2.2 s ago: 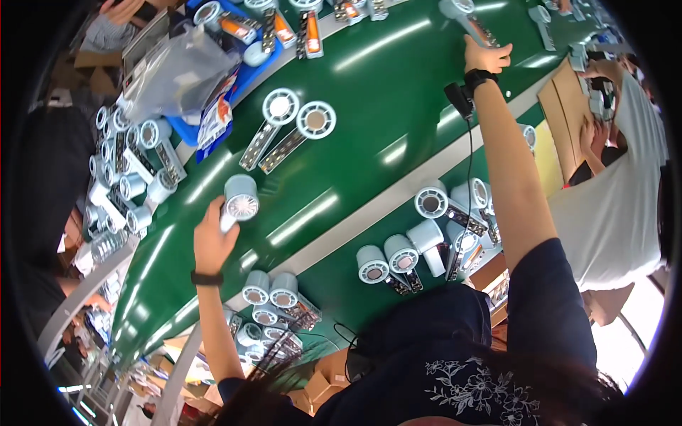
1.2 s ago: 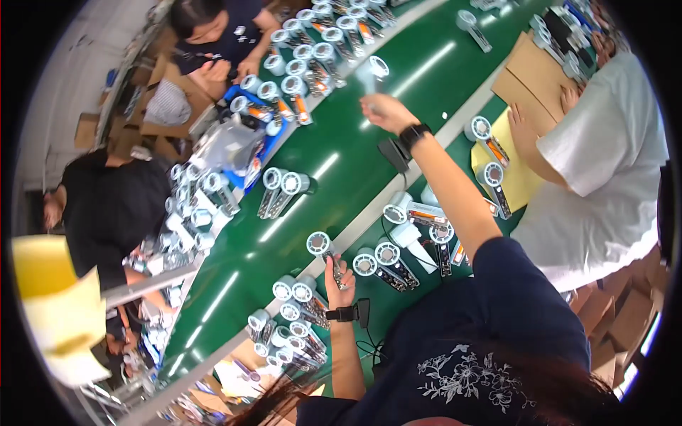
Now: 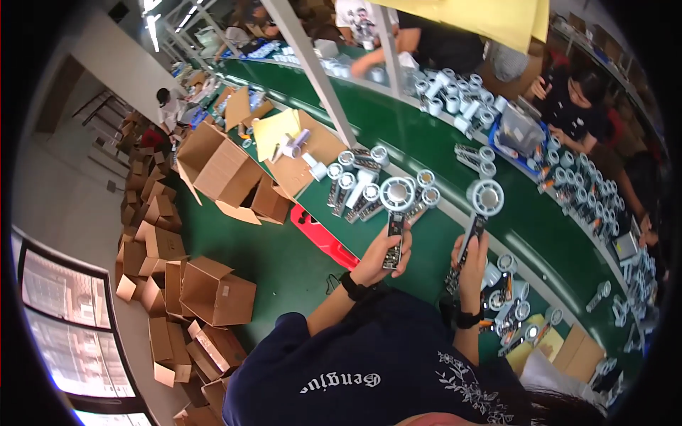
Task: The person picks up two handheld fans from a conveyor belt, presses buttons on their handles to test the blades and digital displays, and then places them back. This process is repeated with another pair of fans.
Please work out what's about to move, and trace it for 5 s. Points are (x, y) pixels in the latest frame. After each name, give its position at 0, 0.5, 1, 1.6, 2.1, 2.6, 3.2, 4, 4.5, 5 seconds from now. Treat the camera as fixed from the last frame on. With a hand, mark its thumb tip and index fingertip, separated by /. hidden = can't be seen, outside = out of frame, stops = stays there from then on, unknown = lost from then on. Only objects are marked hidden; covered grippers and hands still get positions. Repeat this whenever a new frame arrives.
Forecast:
light blue handheld fan: (396, 215) (413, 231) (403, 204) (426, 207) (443, 226) (465, 267) (481, 285) (478, 279) (468, 261) (459, 261)
light blue handheld fan: (477, 220) (462, 236) (451, 221) (457, 230) (468, 255) (490, 294) (505, 308) (502, 298) (506, 289) (488, 278)
left hand: (397, 234)/(412, 226) (416, 247)/(426, 237) (404, 214)/(419, 205) (421, 211)/(435, 216) (439, 236)/(454, 239) (462, 294)/(474, 290) (480, 306)/(486, 303) (480, 296)/(486, 291) (471, 272)/(477, 275) (468, 274)/(472, 270)
right hand: (475, 237)/(468, 234) (462, 259)/(456, 254) (442, 241)/(441, 234) (445, 241)/(446, 235) (459, 272)/(458, 264) (476, 321)/(477, 309) (490, 330)/(492, 318) (491, 319)/(490, 311) (500, 304)/(493, 296) (489, 296)/(491, 288)

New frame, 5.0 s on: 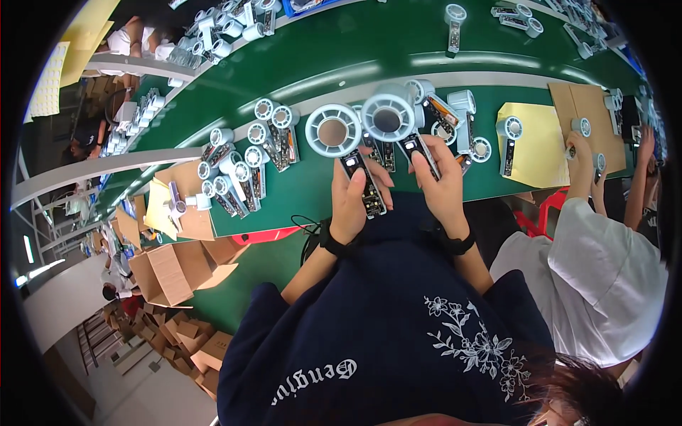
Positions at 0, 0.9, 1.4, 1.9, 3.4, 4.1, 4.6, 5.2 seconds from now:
light blue handheld fan: (345, 154) (356, 163) (377, 150) (417, 115) (508, 145) stops
light blue handheld fan: (400, 132) (425, 142) (433, 126) (470, 123) (523, 147) stops
light blue handheld fan: (455, 26) (455, 26) (455, 26) (455, 26) (379, 18) (357, 23) (337, 32) (326, 36)
light blue handheld fan: (579, 43) (579, 43) (579, 43) (579, 43) (579, 43) (579, 43) (579, 43) outside
left hand: (359, 165)/(366, 149) (374, 182)/(375, 160) (388, 178)/(371, 142) (428, 127)/(431, 144) (368, 61)/(352, 50) (355, 63)/(342, 53) (335, 70)/(323, 60) (318, 81)/(308, 70)
right hand: (418, 152)/(414, 140) (435, 171)/(429, 152) (444, 151)/(433, 134) (474, 142)/(466, 146) (534, 33)/(528, 39) (524, 20)/(524, 24) unknown

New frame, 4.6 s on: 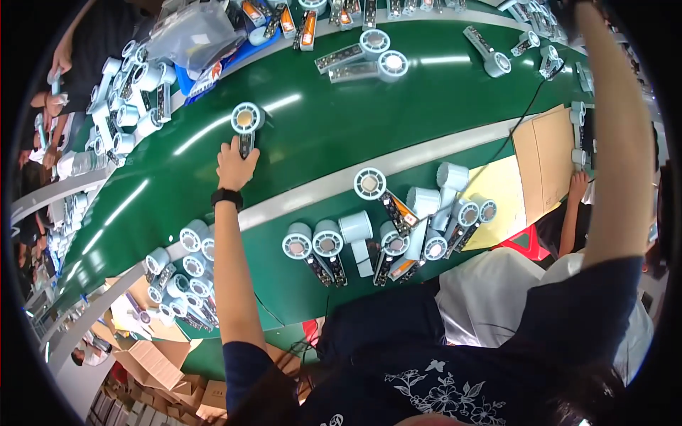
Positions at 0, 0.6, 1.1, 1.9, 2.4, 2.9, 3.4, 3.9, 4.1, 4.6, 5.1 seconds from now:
light blue handheld fan: (247, 127) (233, 139) (223, 146) (262, 415) outside outside outside outside outside outside outside
light blue handheld fan: (489, 55) (489, 64) (491, 70) (348, 369) (367, 400) (295, 406) (236, 412) (280, 407) (305, 419) (331, 418) (322, 414)
left hand: (256, 153)/(240, 138) (239, 169)/(225, 155) (243, 166)/(242, 167) (269, 368)/(272, 339) (312, 421)/(313, 393) (271, 424)/(270, 394) (247, 416)/(221, 393) (268, 424)/(261, 394) outside/(285, 405) outside/(285, 384) outside/(279, 392)
right hand: outside (452, 47)/(466, 47) (475, 73)/(478, 76) (385, 377)/(353, 354) (382, 409)/(366, 381) (316, 414)/(301, 391) (268, 414)/(252, 393) (306, 415)/(287, 380) (326, 422)/(308, 391) (347, 417)/(334, 388) (340, 418)/(322, 387)

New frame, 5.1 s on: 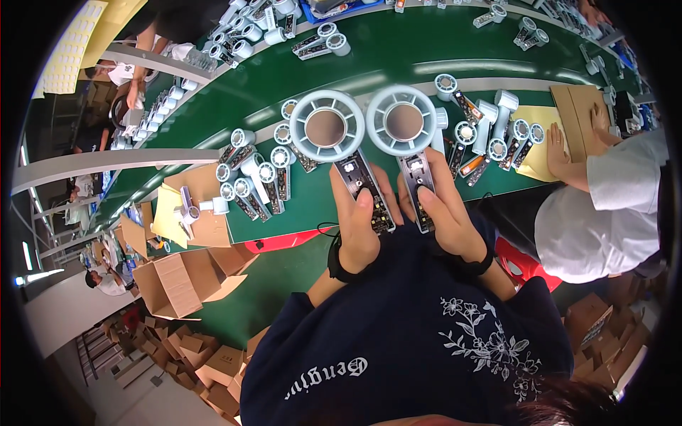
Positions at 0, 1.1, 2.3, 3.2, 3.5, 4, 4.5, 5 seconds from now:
light blue handheld fan: (340, 152) (358, 162) (365, 160) (452, 119) (494, 110) (497, 85) (484, 97) (485, 90)
light blue handheld fan: (408, 147) (421, 142) (430, 152) (502, 153) (554, 171) (540, 165) (538, 154) (537, 155)
left hand: (360, 189)/(359, 149) (381, 196)/(375, 154) (383, 197)/(376, 158) (458, 149)/(455, 126) (494, 122)/(493, 125) (492, 94)/(486, 88) (470, 107)/(469, 97) (376, 41)/(369, 24)
right hand: (421, 188)/(406, 150) (434, 186)/(420, 146) (435, 192)/(435, 154) (502, 187)/(511, 158) (545, 192)/(553, 177) (526, 174)/(530, 173) (535, 151)/(539, 150) (474, 128)/(472, 129)

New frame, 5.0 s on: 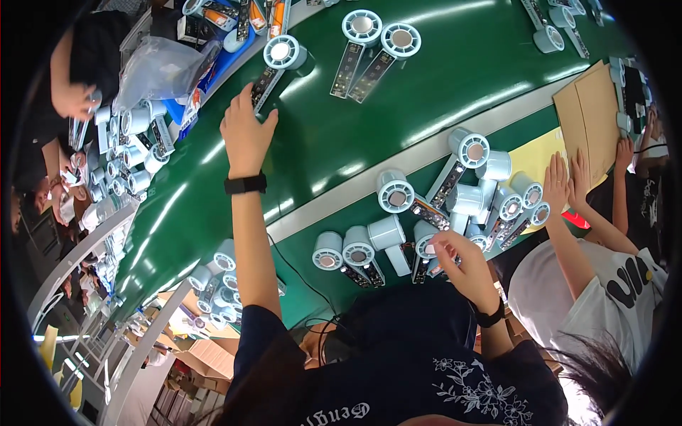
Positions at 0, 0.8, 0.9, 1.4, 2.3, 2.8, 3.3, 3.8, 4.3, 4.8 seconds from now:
light blue handheld fan: (276, 66) (392, 275) (392, 280) (383, 291) (392, 302) (404, 312) (392, 316) (386, 317) stops
light blue handheld fan: (256, 269) (256, 269) (256, 269) (279, 255) (284, 368) (314, 397) (320, 405) (318, 406) stops
left hand: (271, 111)/(250, 88) (356, 315)/(338, 296) (296, 294)/(275, 290) (294, 268)/(279, 269) (310, 379)/(305, 362) (334, 406)/(324, 386) (339, 413)/(337, 394) (338, 414)/(335, 395) stops
right hand: (440, 246)/(437, 242) (372, 315)/(371, 296) (374, 328)/(370, 309) (388, 353)/(387, 326) (397, 391)/(386, 368) (399, 408)/(386, 382) (393, 409)/(385, 385) (393, 411)/(382, 388) (394, 419)/(382, 391) (395, 419)/(383, 391)

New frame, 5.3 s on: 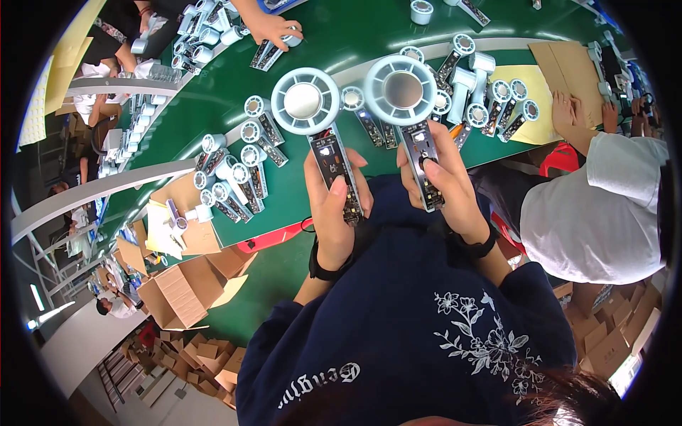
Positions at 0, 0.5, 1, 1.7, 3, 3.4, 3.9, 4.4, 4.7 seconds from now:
light blue handheld fan: (409, 118) (405, 120) (405, 122) (404, 125) (399, 127) (416, 113) (484, 108) (528, 109) (516, 120)
light blue handheld fan: (318, 131) (324, 128) (329, 129) (330, 132) (328, 137) (347, 115) (433, 90) (496, 86) (501, 103)
left hand: (337, 177)/(334, 139) (342, 175)/(332, 133) (347, 177)/(338, 135) (345, 182)/(342, 141) (337, 162)/(343, 144) (355, 144)/(358, 125) (442, 116)/(446, 99) (497, 105)/(500, 100) (505, 108)/(502, 111)

